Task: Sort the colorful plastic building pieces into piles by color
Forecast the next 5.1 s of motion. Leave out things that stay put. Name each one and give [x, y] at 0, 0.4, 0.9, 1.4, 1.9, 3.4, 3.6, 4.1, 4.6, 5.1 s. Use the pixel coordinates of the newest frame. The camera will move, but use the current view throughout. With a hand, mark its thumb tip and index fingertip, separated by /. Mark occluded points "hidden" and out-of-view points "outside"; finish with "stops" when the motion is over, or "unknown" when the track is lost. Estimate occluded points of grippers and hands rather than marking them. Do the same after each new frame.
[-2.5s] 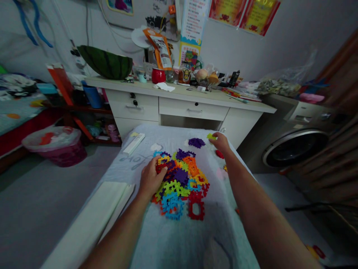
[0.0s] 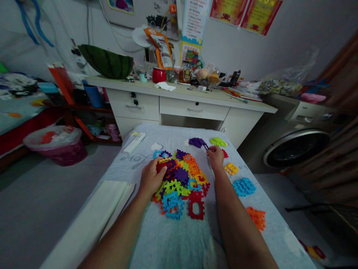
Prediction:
purple plastic frame piece: [205, 148] [204, 151] [202, 151] [203, 145] [199, 141] hidden [203, 147] [203, 147] [200, 144] hidden
right hand: [209, 151]/[209, 149] [208, 154]/[206, 152] [205, 154]/[205, 148] [203, 149]/[203, 146] [201, 148]/[199, 144] unknown

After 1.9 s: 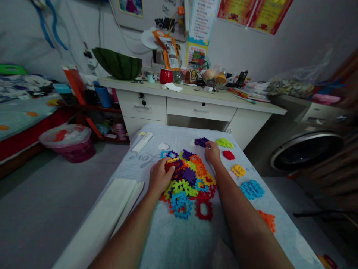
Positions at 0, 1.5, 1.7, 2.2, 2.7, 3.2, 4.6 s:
purple plastic frame piece: [205, 142] hidden [209, 148] [209, 147] [206, 145] hidden hidden
solid purple plastic piece: [187, 155] [187, 155] [187, 155] [187, 155] [187, 155] [187, 155] [204, 146]

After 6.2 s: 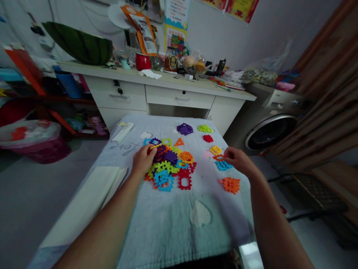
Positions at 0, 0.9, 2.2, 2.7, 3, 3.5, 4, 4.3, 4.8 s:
orange plastic piece: [219, 157] [231, 183] hidden hidden hidden hidden hidden hidden hidden
orange triangular plastic piece: [179, 142] [179, 142] [222, 163] [234, 179] [235, 180] hidden hidden hidden hidden
right hand: [224, 159]/[226, 159] [242, 178]/[235, 173] [221, 165]/[218, 160] [238, 178]/[240, 181] [240, 182]/[242, 183] [231, 181]/[229, 177] [223, 185]/[224, 179] [224, 175]/[223, 169] [213, 153]/[215, 147]

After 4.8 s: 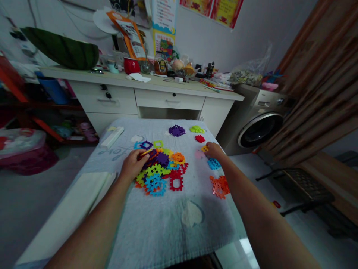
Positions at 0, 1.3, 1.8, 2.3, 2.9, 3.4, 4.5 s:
orange plastic ring piece: [178, 158] [177, 158] [187, 151] [211, 179] hidden hidden hidden
yellow plastic piece: hidden hidden [178, 158] [178, 158] [178, 158] [177, 157] [207, 148]
right hand: [205, 153]/[206, 147] [181, 160]/[180, 159] [193, 149]/[191, 152] [215, 172]/[213, 175] [190, 167]/[186, 164] [185, 159]/[181, 157] [210, 143]/[209, 141]

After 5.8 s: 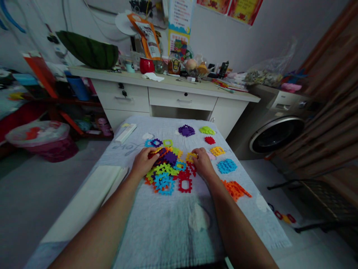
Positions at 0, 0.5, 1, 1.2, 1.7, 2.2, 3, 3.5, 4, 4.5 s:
yellow plastic piece: [191, 157] [213, 150] [214, 151] [213, 151] [213, 151] [211, 151] [212, 151] [212, 151] [212, 151] hidden
red triangular plastic piece: [191, 170] [191, 170] [191, 170] [191, 170] [191, 170] [191, 170] [201, 151] [217, 137] [211, 140] hidden
right hand: [195, 158]/[191, 153] [217, 150]/[217, 148] [218, 154]/[216, 148] [217, 155]/[213, 148] [218, 157]/[216, 147] [214, 156]/[210, 148] [203, 156]/[201, 151] [218, 140]/[218, 137] [217, 139]/[215, 136] [186, 173]/[185, 165]

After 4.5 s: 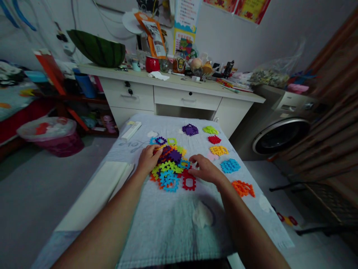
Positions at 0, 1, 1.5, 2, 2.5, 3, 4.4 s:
blue plastic frame piece: [186, 164] [223, 162] [223, 165] [226, 166] hidden hidden hidden
red square plastic frame piece: [189, 182] [189, 182] [189, 182] [191, 183] [198, 174] [200, 163] [214, 138]
right hand: [190, 171]/[189, 164] [228, 159]/[224, 159] [221, 159]/[221, 158] [196, 179]/[197, 177] [202, 171]/[200, 168] [200, 168]/[199, 165] [202, 144]/[202, 140]

